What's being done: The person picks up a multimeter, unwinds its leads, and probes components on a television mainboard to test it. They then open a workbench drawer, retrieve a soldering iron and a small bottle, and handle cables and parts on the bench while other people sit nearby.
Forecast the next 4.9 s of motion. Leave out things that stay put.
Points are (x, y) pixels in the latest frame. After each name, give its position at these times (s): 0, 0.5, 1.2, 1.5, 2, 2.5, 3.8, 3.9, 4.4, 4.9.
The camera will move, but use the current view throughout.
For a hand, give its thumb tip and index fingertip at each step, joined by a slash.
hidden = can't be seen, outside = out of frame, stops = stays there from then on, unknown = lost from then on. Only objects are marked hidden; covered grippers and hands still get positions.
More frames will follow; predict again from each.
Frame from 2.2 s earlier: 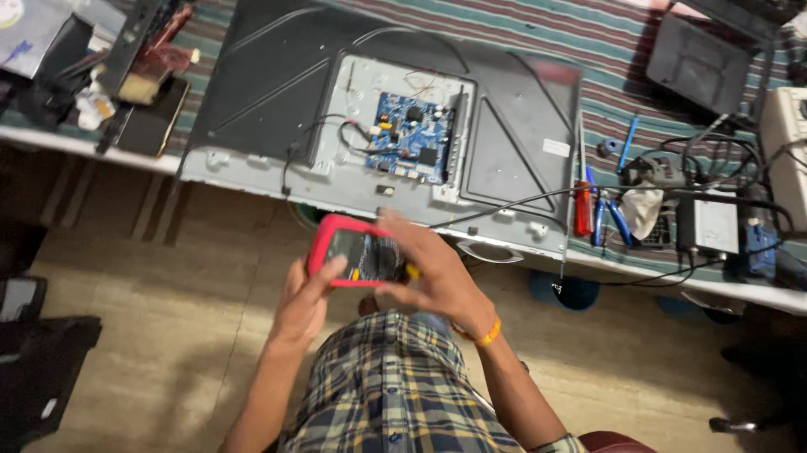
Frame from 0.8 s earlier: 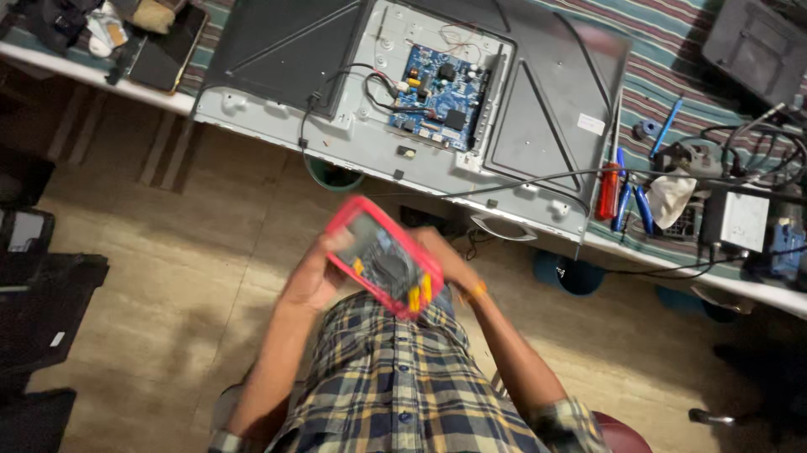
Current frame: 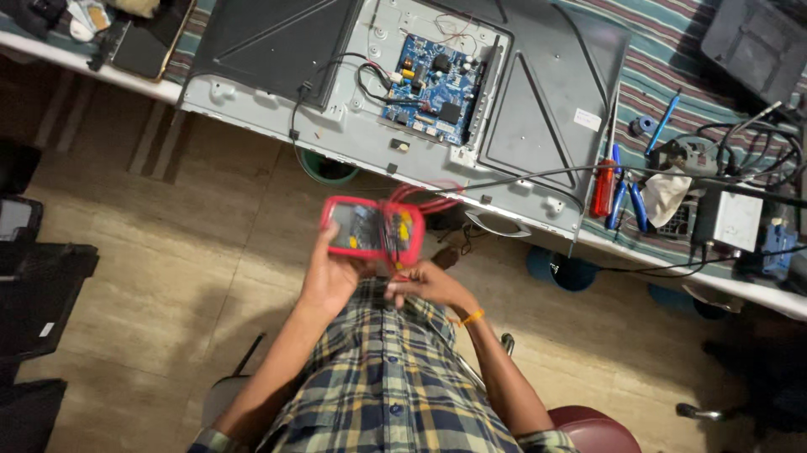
red multimeter with leads: (373, 229) (416, 233) (518, 289) (547, 345) (561, 368) (459, 251) hidden hidden hidden hidden
wooden drawer with grey front: (497, 221) (497, 221) (497, 221) (494, 225) (483, 252) (477, 294) (482, 243) (482, 237) (479, 242) (464, 265)
long red-handled screwdriver: (604, 177) (604, 177) (604, 177) (604, 177) (604, 177) (604, 177) (594, 180) (594, 174) (642, 286) (594, 316)
left hand: (338, 228)/(357, 223) (402, 235)/(400, 228) (480, 250)/(471, 234) (492, 255)/(490, 223) (478, 307)/(465, 299) (448, 373)/(450, 362) (474, 290)/(478, 267) (476, 284)/(480, 261) (474, 290)/(470, 278) (454, 340)/(450, 334)
right hand: (397, 280)/(392, 277) (442, 266)/(452, 245) (523, 299)/(557, 289) (550, 354)/(589, 346) (572, 376)/(598, 361) (478, 243)/(479, 241) (590, 208)/(608, 199) (591, 196)/(612, 189) (669, 316)/(668, 306) (606, 338)/(623, 324)

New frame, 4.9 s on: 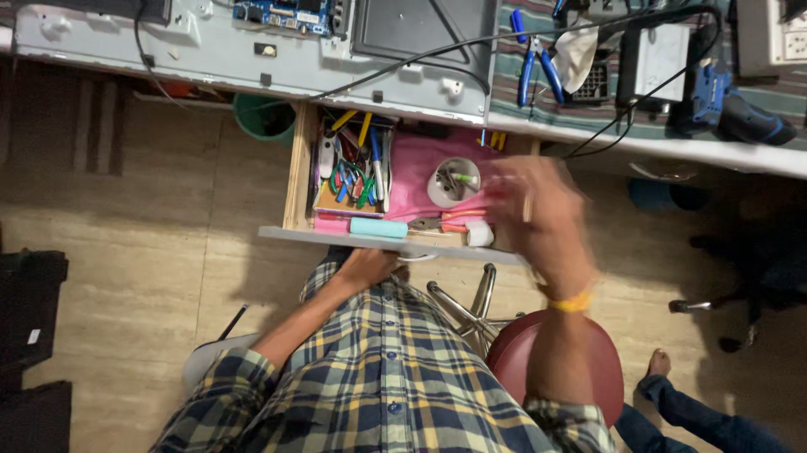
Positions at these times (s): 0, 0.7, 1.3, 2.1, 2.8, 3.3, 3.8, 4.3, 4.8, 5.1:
wooden drawer with grey front: (406, 189) (408, 196) (420, 195) (411, 202) (402, 213) stops
long red-handled screwdriver: (502, 191) (339, 211) stops
blue-handled cutting pliers: (537, 70) (537, 70) (416, 195) (348, 201) stops
short blue pen-like tool: (518, 25) (518, 25) (518, 25) (518, 22) (364, 205) (359, 202) (381, 190) (388, 179) stops
left hand: (397, 261)/(393, 257) (390, 272)/(393, 259) (397, 285)/(393, 269) (369, 252)/(365, 244) (376, 186)/(382, 192) (372, 186)/(378, 194) (391, 173)/(397, 182) (398, 160)/(404, 169) (401, 155)/(408, 164) (400, 152)/(407, 160)
right hand: (498, 201)/(506, 178) (487, 90)/(495, 90) (418, 191)/(421, 190) (523, 27)/(534, 28) (509, 20)/(512, 11) outside outside outside outside outside

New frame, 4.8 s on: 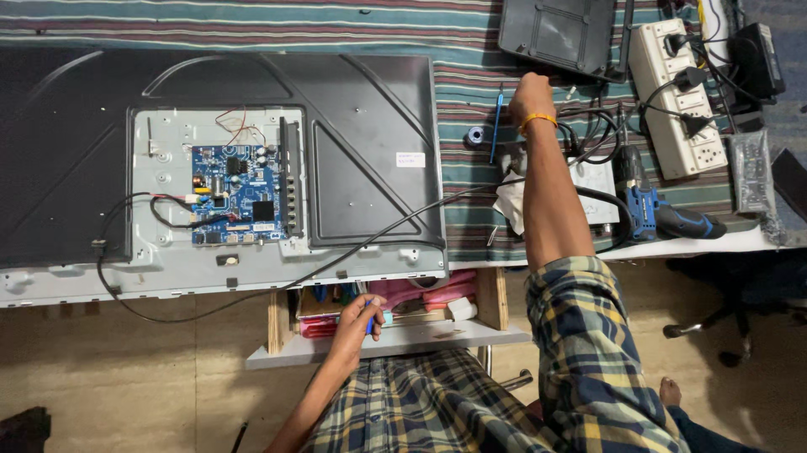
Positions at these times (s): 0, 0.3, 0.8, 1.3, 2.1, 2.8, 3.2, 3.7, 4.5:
wooden drawer with grey front: (388, 317) (388, 317) (388, 317) (388, 304) (393, 328) (389, 350) stops
short blue pen-like tool: (369, 322) (370, 319) (364, 314) (360, 333) (360, 400) (358, 420) (340, 425) (323, 403) (337, 398)
small blue solder spool: (475, 136) (475, 136) (478, 134) (491, 190) (394, 374) (381, 411) (403, 308) hidden hidden
thin light-blue stick tool: (497, 123) (497, 123) (497, 123) (497, 123) (497, 123) (497, 123) (497, 123) (497, 123) (480, 213)
left hand: (376, 301)/(385, 304) (374, 299)/(383, 302) (372, 295)/(379, 297) (368, 332)/(363, 329) (382, 380)/(385, 377) (376, 399)/(378, 392) (358, 403)/(361, 397) (337, 388)/(344, 387) (351, 384)/(356, 381)
right hand: (514, 103)/(517, 93) (498, 101)/(507, 93) (468, 121)/(477, 109) (512, 185)/(503, 171) (395, 373)/(395, 359) (371, 413)/(367, 400) (393, 298)/(400, 289) (462, 198)/(456, 197) (484, 253)/(491, 242)

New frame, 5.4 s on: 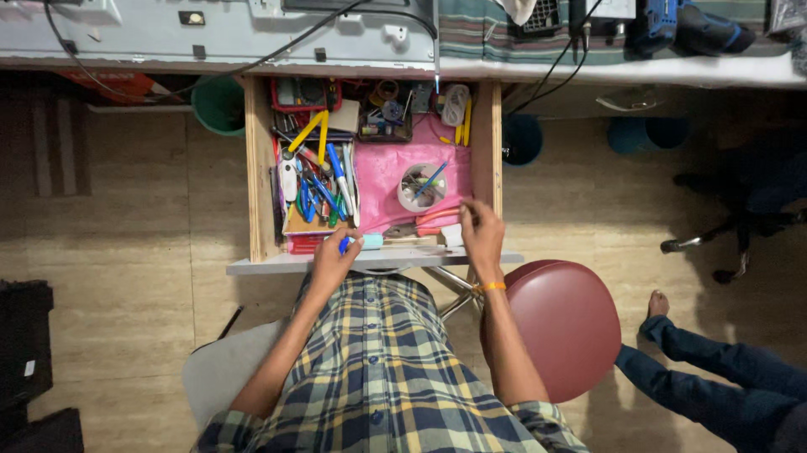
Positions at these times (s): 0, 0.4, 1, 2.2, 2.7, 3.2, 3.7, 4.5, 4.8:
wooden drawer with grey front: (375, 174) (376, 169) (384, 164) (380, 154) (317, 119) (317, 119) (368, 152) (366, 169) (372, 158)
short blue pen-like tool: (344, 244) hidden hidden hidden hidden hidden hidden (304, 220) (318, 211)
red-handled screwdriver: hidden hidden hidden hidden outside outside outside (289, 178) (289, 178)
left hand: (364, 240)/(358, 235) (384, 254)/(375, 239) (373, 219)/(362, 212) (335, 204)/(338, 198) (315, 164)/(317, 149) (325, 163)/(324, 158) (338, 202)/(330, 203) (324, 220)/(311, 221) (335, 214)/(329, 216)
right hand: (464, 208)/(464, 201) (443, 235)/(442, 228) (410, 214)/(410, 204) (349, 177)/(354, 174) outside outside outside (301, 174)/(303, 164) (370, 185)/(370, 173)

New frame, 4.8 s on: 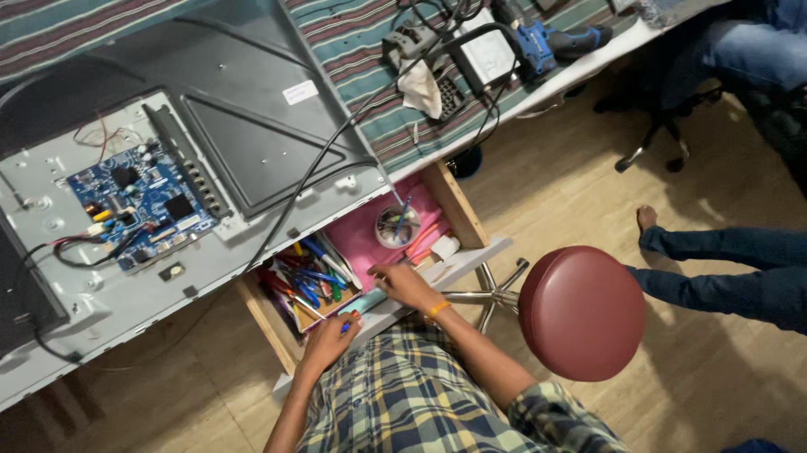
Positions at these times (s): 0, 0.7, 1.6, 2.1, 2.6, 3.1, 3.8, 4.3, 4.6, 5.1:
wooden drawer with grey front: (368, 262) (365, 256) (377, 276) (380, 281) (380, 275) (374, 262) (358, 252) (344, 227) stops
short blue pen-like tool: (345, 327) hidden (422, 333) hidden hidden hidden (334, 273) (284, 190) (250, 134) (238, 137)
blue and black cordless drill: (542, 45) (537, 41) (535, 262) (378, 259) (380, 257) (360, 241) (360, 241) hidden hidden hidden
left hand: (362, 323)/(356, 325) (395, 273)/(382, 286) (432, 324)/(421, 330) (413, 363)/(405, 359) (416, 369)/(403, 364) (401, 340)/(387, 331) (352, 261)/(346, 262) (273, 134)/(261, 127) (276, 136)/(251, 125) (283, 134)/(286, 122)
right hand: (377, 282)/(370, 271) (550, 65)/(539, 14) (549, 301)/(536, 282) (370, 299)/(379, 256) (374, 299)/(372, 264) (395, 296)/(388, 285) (342, 53)/(343, 18) (340, 42)/(341, 47) (343, 64)/(345, 62) (333, 15)/(320, 1)

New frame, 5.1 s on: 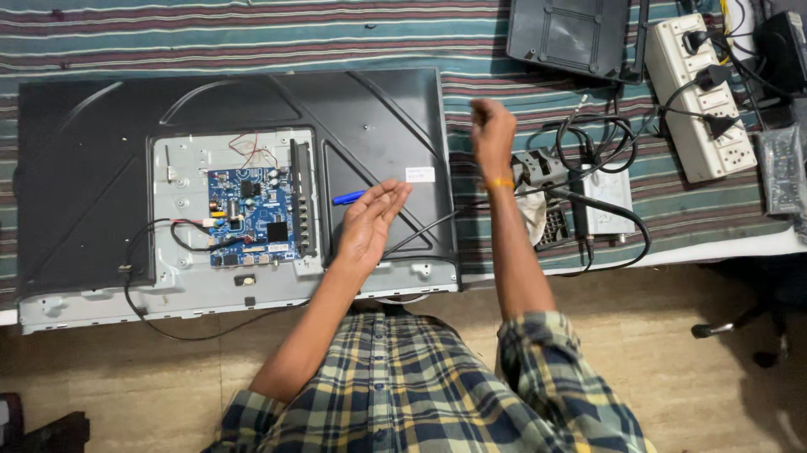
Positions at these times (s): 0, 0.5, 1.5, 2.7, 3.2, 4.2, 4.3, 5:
left hand: (387, 198)/(393, 188) (384, 205)/(392, 198) (321, 180)/(331, 167) (4, 244)/(36, 231) (71, 233)/(101, 221) (141, 241)/(171, 232) (144, 244)/(174, 235) (162, 244)/(185, 233)
right hand: (478, 112)/(472, 97) (478, 111)/(477, 113) (333, 151)/(336, 144) outside (192, 53)/(186, 38) (376, 22)/(378, 17) (389, 2)/(388, 4) outside

